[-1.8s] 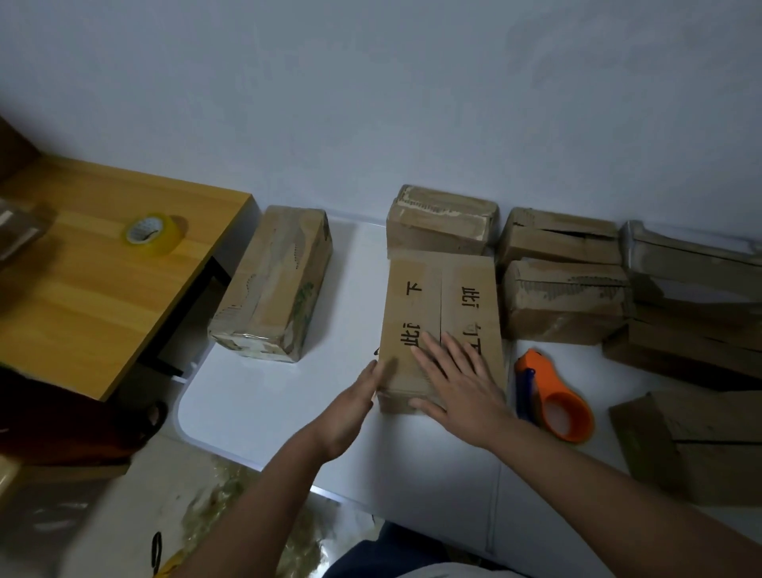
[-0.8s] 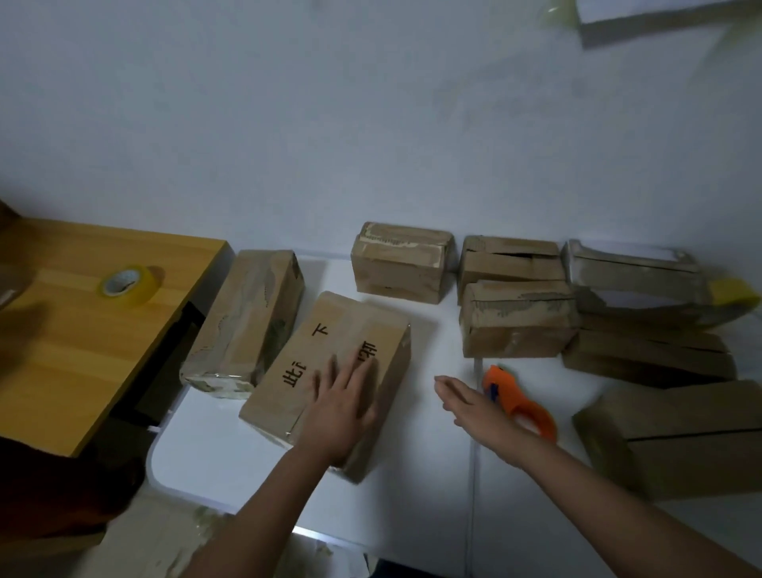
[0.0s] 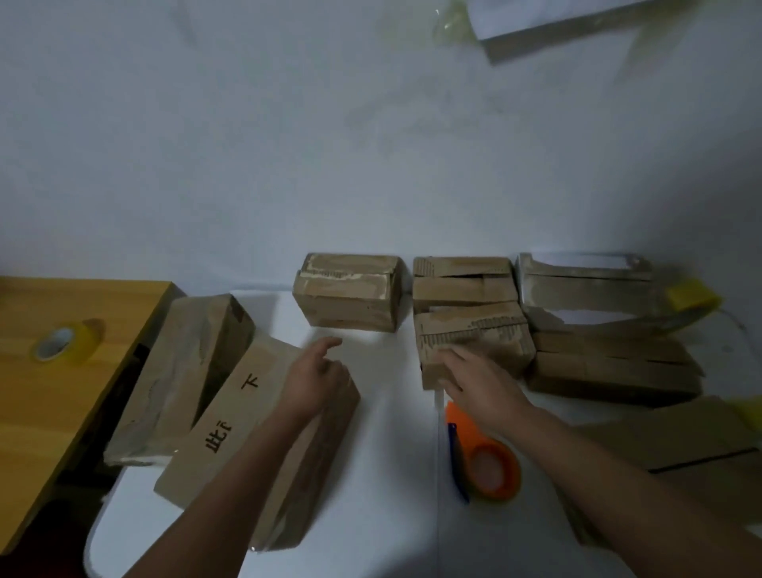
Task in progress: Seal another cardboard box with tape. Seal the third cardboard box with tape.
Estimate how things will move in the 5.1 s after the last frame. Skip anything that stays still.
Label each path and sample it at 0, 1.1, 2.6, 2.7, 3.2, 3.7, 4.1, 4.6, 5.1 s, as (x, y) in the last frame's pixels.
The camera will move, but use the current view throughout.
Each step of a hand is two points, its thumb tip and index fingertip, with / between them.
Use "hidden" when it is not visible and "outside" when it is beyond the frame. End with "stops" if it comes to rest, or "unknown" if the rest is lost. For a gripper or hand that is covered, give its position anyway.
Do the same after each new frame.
small cardboard box with torn tape marks: (349, 291) (322, 257) (381, 506) (384, 500) (384, 501) (403, 499) (406, 497) (462, 485) (452, 486)
orange and blue tape dispenser: (480, 455) (480, 455) (480, 455) (480, 455) (480, 448) (496, 450) (499, 437) (490, 421) (471, 465)
left hand: (337, 360)/(339, 339) (265, 229)/(265, 238) (331, 511)/(324, 478) (330, 509)/(323, 473) (339, 496)/(333, 451) (365, 506)/(362, 455) (367, 509)/(361, 454) (426, 486)/(420, 435) (384, 459)/(384, 417)
right hand: (442, 377)/(432, 354) (370, 261)/(387, 242) (458, 498)/(450, 522) (473, 486)/(469, 493) (474, 489)/(481, 469) (481, 457)/(491, 476) (499, 447)/(505, 457) (506, 403)/(504, 424) (475, 439)/(494, 460)

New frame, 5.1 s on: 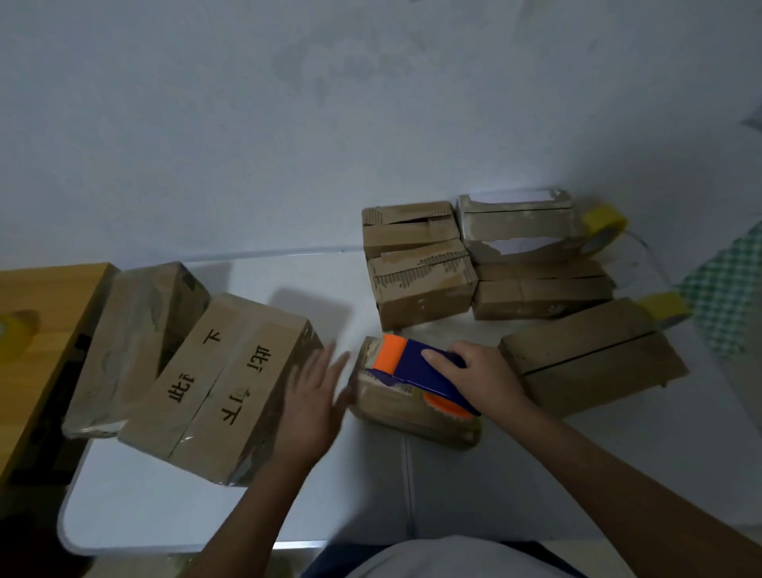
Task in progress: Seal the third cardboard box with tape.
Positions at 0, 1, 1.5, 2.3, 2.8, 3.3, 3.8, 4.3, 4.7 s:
large cardboard box with Chinese characters: (224, 387) (236, 323) (252, 303) (249, 286) stops
orange and blue tape dispenser: (426, 374) (414, 374) (415, 374) (418, 376) (421, 376) (440, 370) (458, 386) stops
left hand: (350, 385)/(347, 350) (289, 318)/(282, 286) (270, 373)/(261, 322) (359, 345)/(377, 357) (371, 352)/(381, 356) (349, 345)/(358, 345) (329, 351)/(331, 353) (355, 369)/(361, 372) (351, 362)/(352, 356)
right hand: (427, 350)/(446, 368) (413, 344)/(439, 367) (411, 346)/(435, 366) (419, 349)/(439, 367) (425, 351)/(442, 370) (438, 346)/(460, 366) (447, 358)/(473, 371) (441, 356)/(471, 367) (439, 354)/(469, 365)

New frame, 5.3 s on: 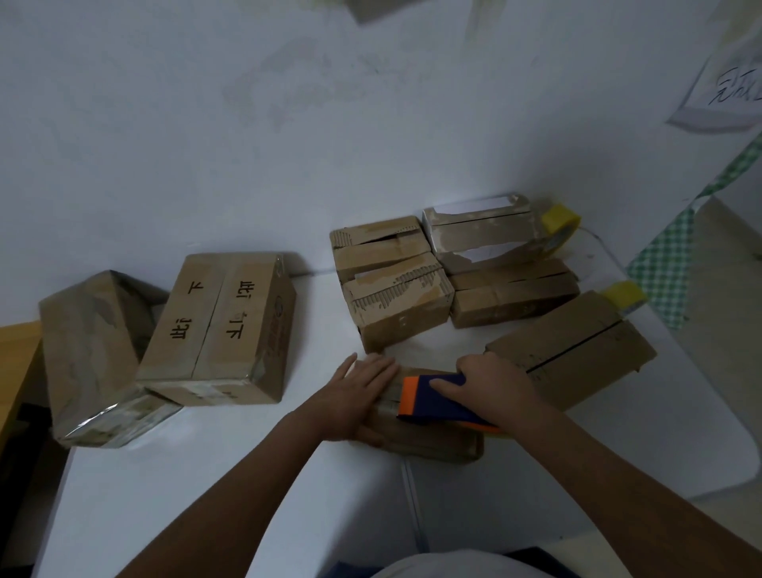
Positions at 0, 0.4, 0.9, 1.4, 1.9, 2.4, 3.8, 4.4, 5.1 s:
small cardboard box with torn tape marks: (411, 420) (380, 428) (379, 419) (361, 410) (365, 409) (373, 414) (348, 413) (339, 424) (342, 415)
orange and blue tape dispenser: (450, 403) (417, 412) (480, 423) (460, 423) (506, 439) (508, 441) (473, 424) (461, 435) (465, 424)
left hand: (390, 442)/(398, 360) (354, 452)/(363, 371) (349, 450)/(358, 366) (380, 388)/(367, 349) (381, 389)/(368, 348) (421, 409)/(408, 369) (397, 474)/(384, 410) (378, 489)/(370, 415) (330, 477)/(349, 428)
right hand: (429, 375)/(464, 384) (395, 385)/(429, 390) (459, 399)/(494, 411) (444, 399)/(475, 408) (492, 414)/(525, 434) (501, 423)/(527, 435) (477, 454)/(477, 442) (405, 472)/(388, 477) (452, 437)/(453, 431)

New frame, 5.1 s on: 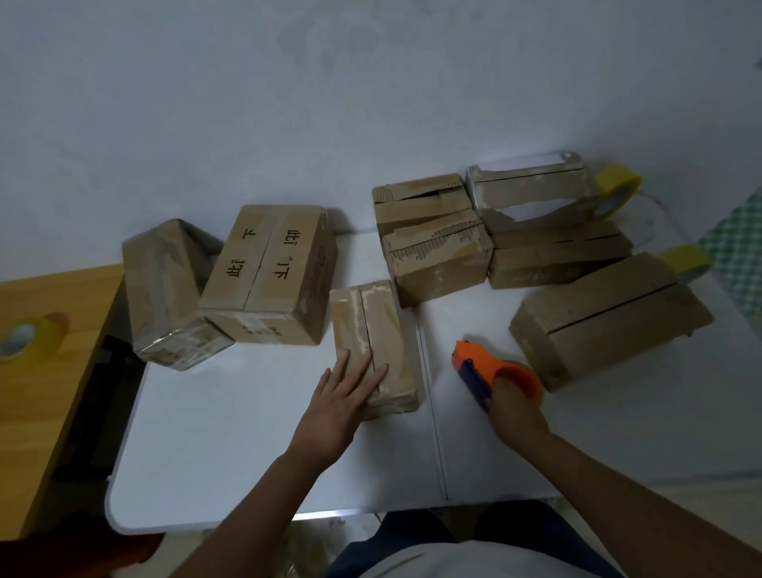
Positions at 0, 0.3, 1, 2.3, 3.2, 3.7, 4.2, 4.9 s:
small cardboard box with torn tape marks: (374, 349) (375, 335) (364, 336) (364, 336) (364, 336) (364, 336) (358, 334) (364, 335)
orange and blue tape dispenser: (494, 375) (482, 364) (469, 357) (479, 362) (447, 386) (447, 390) (447, 388) (470, 395)
left hand: (361, 406)/(380, 361) (383, 385)/(388, 342) (415, 341)/(425, 343) (327, 384)/(332, 383) (327, 373)/(311, 377) (306, 369)/(313, 377) (378, 357)/(385, 328) (386, 367)/(391, 336)
right hand: (480, 386)/(482, 383) (505, 377)/(503, 374) (472, 329)/(483, 347) (457, 337)/(496, 347) (425, 360)/(462, 367) (429, 365)/(463, 374) (428, 364)/(462, 374) (459, 372)/(487, 380)

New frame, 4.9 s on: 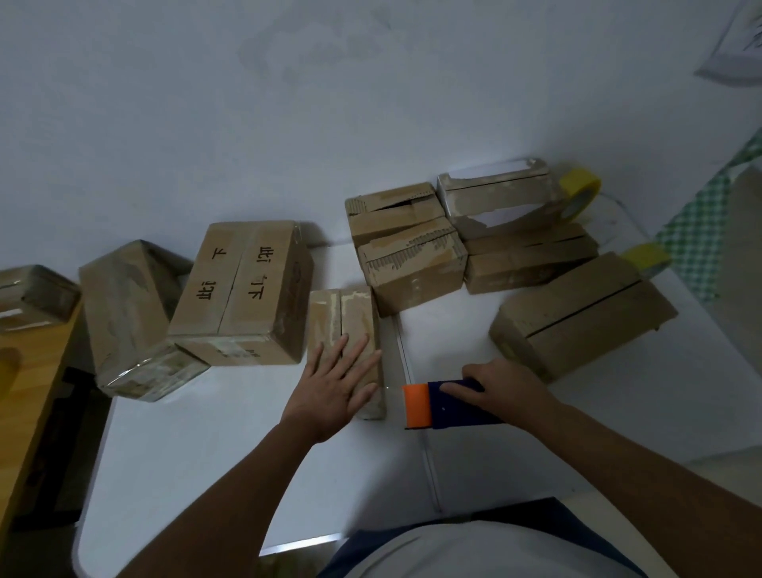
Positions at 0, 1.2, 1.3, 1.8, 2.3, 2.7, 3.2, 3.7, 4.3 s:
orange and blue tape dispenser: (456, 405) (443, 402) (438, 397) (461, 374) stops
left hand: (369, 384)/(373, 351) (387, 385)/(386, 379) (388, 384)/(386, 378) (387, 382)/(385, 379) (366, 371)/(368, 349) (373, 399)/(361, 357) (379, 412)/(360, 358) (374, 400)/(362, 358) (372, 402)/(360, 359)
right hand: (444, 383)/(471, 388) (431, 380)/(457, 375) (430, 373)/(455, 374) (423, 387)/(421, 380) (412, 388)/(407, 394) (415, 383)/(408, 390) (408, 378)/(408, 387) (388, 363)/(387, 375) (407, 393)/(392, 384)

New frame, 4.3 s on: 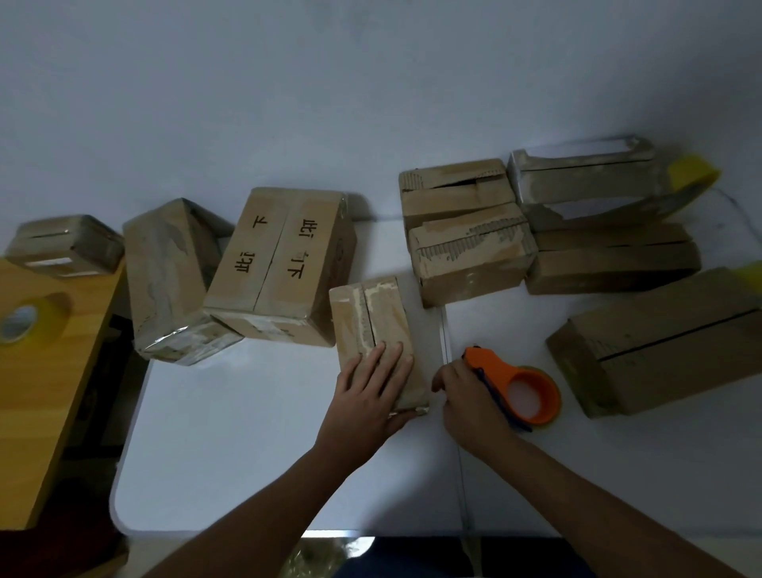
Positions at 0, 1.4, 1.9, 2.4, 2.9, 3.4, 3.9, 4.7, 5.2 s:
small cardboard box with torn tape marks: (377, 348) (385, 360) (388, 354) (387, 353) (388, 355) (387, 354) (389, 356) (358, 392) (402, 376)
left hand: (411, 407)/(402, 357) (315, 414)/(339, 417) (329, 417)/(336, 419) (347, 409)/(354, 411) (334, 408)/(343, 403) (355, 427)/(358, 404) (351, 415)/(341, 372) (352, 421)/(379, 372) (361, 408)/(389, 367)
right hand: (450, 401)/(434, 388) (374, 422)/(367, 365) (373, 421)/(374, 371) (377, 419)/(370, 367) (376, 422)/(371, 370) (373, 420)/(371, 369) (375, 398)/(365, 357) (419, 375)/(419, 334) (471, 414)/(456, 399)

